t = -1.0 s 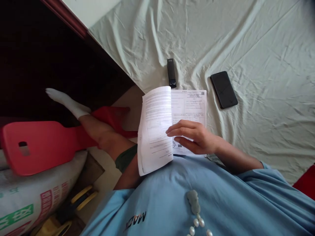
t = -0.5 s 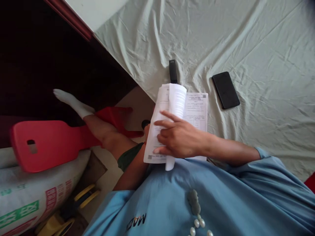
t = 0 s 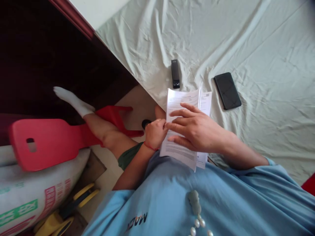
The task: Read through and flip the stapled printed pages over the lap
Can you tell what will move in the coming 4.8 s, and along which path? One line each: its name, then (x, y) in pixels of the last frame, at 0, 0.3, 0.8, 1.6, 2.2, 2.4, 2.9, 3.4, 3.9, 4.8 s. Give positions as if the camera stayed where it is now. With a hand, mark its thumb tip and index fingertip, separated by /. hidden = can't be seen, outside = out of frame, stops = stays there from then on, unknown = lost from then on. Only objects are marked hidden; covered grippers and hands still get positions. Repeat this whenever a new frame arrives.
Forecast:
stack of white printed pages: (184, 128) (187, 125) (188, 126) (188, 127) (189, 126) (189, 126) (192, 125) (192, 121) (196, 116) hidden
left hand: (167, 123)/(164, 130) (165, 121)/(162, 129) (166, 122)/(167, 128) (167, 123)/(168, 129) (168, 114)/(169, 119) (167, 107)/(172, 111) (170, 105)/(176, 111) (173, 101)/(172, 101) (173, 97)/(175, 101) unknown
right hand: (172, 137)/(170, 128) (200, 120)/(198, 121) (184, 93)/(183, 92) (180, 94)/(175, 97) (178, 92)/(177, 97) (176, 91)/(174, 95) (177, 91)/(179, 97) (184, 85)/(184, 91) (184, 77)/(182, 80) (163, 69)/(161, 65)

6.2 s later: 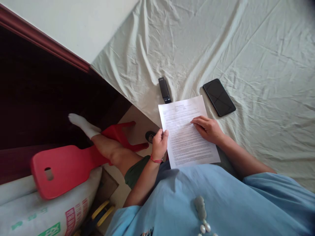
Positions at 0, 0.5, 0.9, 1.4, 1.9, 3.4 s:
left hand: (168, 130)/(165, 138) (169, 134)/(175, 136) (175, 137)/(179, 137) (178, 139)/(180, 138) (179, 140)/(179, 137) (169, 135)/(175, 139)
right hand: (195, 124)/(189, 125) (196, 123)/(191, 124) (195, 123)/(190, 124) (194, 123)/(190, 123) (194, 123)/(190, 124) (202, 119)/(200, 114)

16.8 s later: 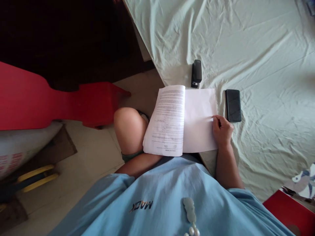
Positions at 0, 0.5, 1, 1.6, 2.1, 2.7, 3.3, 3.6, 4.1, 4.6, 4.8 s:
stack of white printed pages: (183, 121) (182, 122) (194, 122) (192, 123) (199, 126) (200, 129) (205, 129) (204, 128) (200, 120) (201, 119) (202, 121)
right hand: (215, 118)/(212, 118) (214, 119)/(211, 118) (218, 113)/(211, 106) (205, 122)/(203, 121) (204, 98)/(201, 91) (202, 94)/(200, 100) (205, 90)/(203, 97) (199, 89)/(202, 98) (201, 86)/(198, 91) (191, 64)/(190, 59) (191, 68)/(190, 63)

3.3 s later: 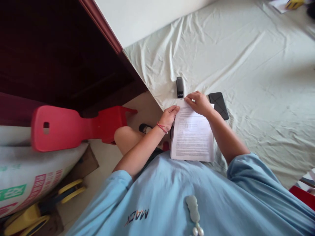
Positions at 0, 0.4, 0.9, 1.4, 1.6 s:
stack of white printed pages: (192, 130) (193, 130) (192, 123) stops
right hand: (186, 99)/(187, 104) (182, 99)/(186, 105) (186, 95)/(186, 99) (176, 80)/(176, 76) (176, 83)/(176, 79)

